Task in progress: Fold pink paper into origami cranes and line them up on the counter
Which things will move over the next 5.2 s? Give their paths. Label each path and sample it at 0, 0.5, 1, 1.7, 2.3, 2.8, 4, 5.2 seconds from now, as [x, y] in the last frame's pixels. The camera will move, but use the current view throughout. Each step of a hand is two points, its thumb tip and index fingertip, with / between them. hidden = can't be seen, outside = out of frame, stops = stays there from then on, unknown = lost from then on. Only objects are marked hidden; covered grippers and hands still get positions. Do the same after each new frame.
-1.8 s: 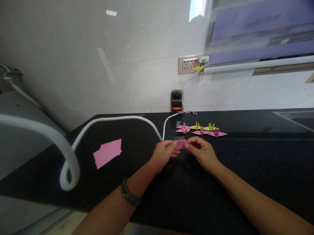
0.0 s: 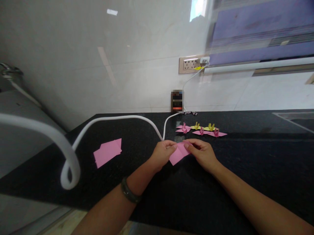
left hand: [179, 146]/[180, 148] [177, 145]/[178, 146] [176, 145]/[178, 145] [177, 146]/[178, 148] [176, 146]/[177, 148] [176, 146]/[177, 147] [177, 146]/[178, 147] [175, 141]/[178, 148]
right hand: [187, 146]/[184, 142] [187, 150]/[179, 147] [187, 151]/[178, 149] [186, 153]/[177, 151] [185, 155]/[177, 154] [185, 156]/[177, 153] [183, 152]/[176, 152] [182, 154]/[176, 152]

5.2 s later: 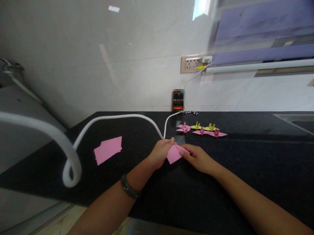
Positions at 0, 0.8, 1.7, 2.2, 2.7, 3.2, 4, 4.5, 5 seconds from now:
left hand: [175, 140]/[178, 147] [179, 144]/[179, 147] [179, 145]/[179, 148] [180, 148]/[179, 148] [179, 146]/[178, 148] stops
right hand: [182, 153]/[176, 151] [181, 153]/[179, 154] [181, 154]/[181, 158] stops

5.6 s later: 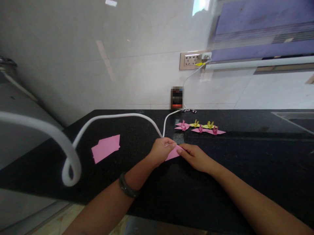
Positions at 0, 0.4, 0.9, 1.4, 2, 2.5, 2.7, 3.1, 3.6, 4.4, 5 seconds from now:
folded pink origami paper: [174, 152] [174, 153] [176, 155] [179, 157] [179, 157] [179, 157] [179, 157] [179, 158] [179, 158] [178, 158] [178, 156]
left hand: [176, 145]/[176, 146] [177, 145]/[177, 147] [178, 147]/[179, 150] [178, 149]/[180, 151] [179, 150]/[180, 152] [179, 149]/[180, 152] [179, 149]/[180, 152] [179, 150]/[180, 152] [179, 150]/[180, 153] [178, 150]/[180, 153] [178, 149]/[179, 151]
right hand: [180, 151]/[180, 156] [179, 150]/[178, 154] [180, 150]/[184, 158] [183, 152]/[187, 160] stops

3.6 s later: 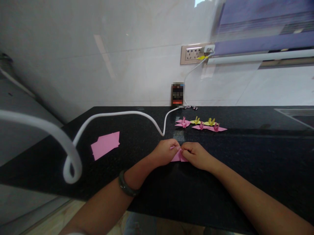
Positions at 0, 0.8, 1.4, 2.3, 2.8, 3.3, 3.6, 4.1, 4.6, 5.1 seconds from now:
folded pink origami paper: [179, 155] [179, 155] [178, 153] [175, 143] [174, 145] [174, 144] [173, 144] [173, 145] [173, 145] [175, 147]
left hand: [179, 147]/[180, 150] [178, 147]/[180, 150] [178, 146]/[179, 148] [172, 137]/[171, 139] [173, 137]/[173, 139] [173, 137]/[173, 139] [173, 137]/[172, 139] [174, 137]/[173, 140] [175, 140]/[174, 139] [178, 142]/[177, 140]
right hand: [183, 151]/[187, 157] [182, 151]/[186, 158] [183, 149]/[186, 157] [190, 137]/[187, 142] [186, 141]/[181, 139] [185, 144]/[178, 140] [185, 144]/[177, 141] [185, 145]/[177, 143] [186, 145]/[177, 142] [185, 139]/[183, 147]

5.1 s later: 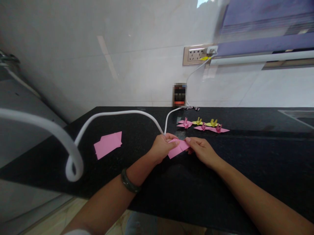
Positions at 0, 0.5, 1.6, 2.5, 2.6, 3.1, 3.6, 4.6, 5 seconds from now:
folded pink origami paper: [177, 148] [177, 148] [179, 153] [180, 153] [179, 151] [175, 146] [176, 149] [178, 152] [180, 140]
left hand: [180, 143]/[179, 140] [181, 143]/[179, 141] [183, 148]/[184, 144] [183, 149]/[183, 144] [181, 147]/[181, 143] [177, 142]/[176, 139] [180, 145]/[179, 141] [178, 145]/[180, 147] [172, 137]/[172, 137]
right hand: [188, 140]/[185, 148] [185, 143]/[183, 150] [185, 146]/[184, 150] [187, 147]/[185, 150] [187, 147]/[186, 150] [191, 146]/[191, 148] [184, 146]/[184, 150] [186, 148]/[185, 152] [192, 140]/[191, 143]

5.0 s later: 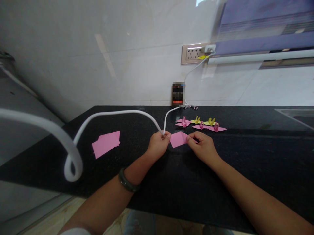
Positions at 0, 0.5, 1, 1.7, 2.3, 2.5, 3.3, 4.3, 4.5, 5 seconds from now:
folded pink origami paper: [178, 139] [177, 138] [180, 143] [176, 142] [180, 146] [179, 146] [175, 144] [174, 144] [176, 145] [177, 143]
left hand: [170, 135]/[170, 136] [180, 140]/[180, 144] [180, 144]/[180, 146] [176, 138]/[178, 142] [179, 143]/[177, 148] [179, 142]/[177, 148] [176, 138]/[178, 141] [173, 137]/[175, 141] stops
right hand: [190, 139]/[188, 142] [183, 146]/[181, 146] [187, 137]/[187, 132] [185, 141]/[181, 138] [180, 145]/[184, 151] [181, 144]/[184, 150] [184, 144]/[177, 137] [184, 145]/[177, 142] [184, 143]/[184, 147] [186, 141]/[183, 139]

